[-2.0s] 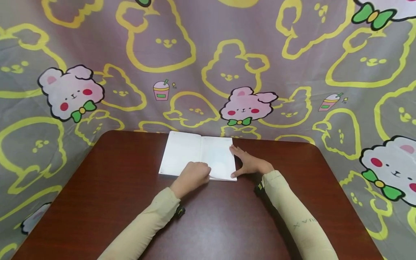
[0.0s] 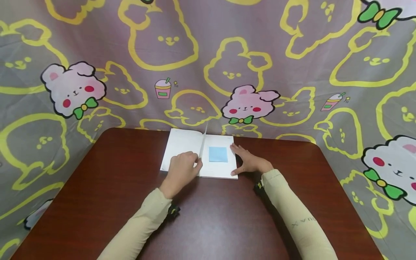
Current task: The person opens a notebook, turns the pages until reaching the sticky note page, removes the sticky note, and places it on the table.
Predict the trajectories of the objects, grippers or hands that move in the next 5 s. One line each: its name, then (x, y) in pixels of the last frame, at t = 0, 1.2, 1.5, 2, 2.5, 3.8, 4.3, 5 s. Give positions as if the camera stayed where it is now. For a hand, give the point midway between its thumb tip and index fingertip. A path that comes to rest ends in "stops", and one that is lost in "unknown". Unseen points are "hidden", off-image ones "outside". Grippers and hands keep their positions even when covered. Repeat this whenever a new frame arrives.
left hand: (197, 162) (180, 159) (172, 161) (163, 168) (161, 172) (198, 156) stops

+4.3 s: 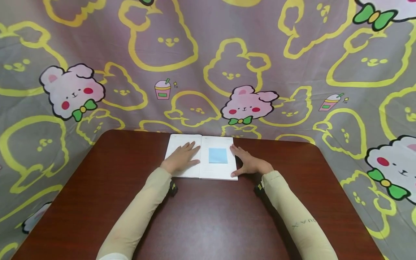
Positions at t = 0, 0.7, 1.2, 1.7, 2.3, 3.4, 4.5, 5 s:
light blue sticky note: (218, 155) (218, 155) (218, 155) (218, 155) (215, 153) (213, 152) (214, 149) (219, 144)
right hand: (231, 161) (231, 161) (231, 161) (220, 160) (211, 157) (212, 154) (214, 148) (223, 143)

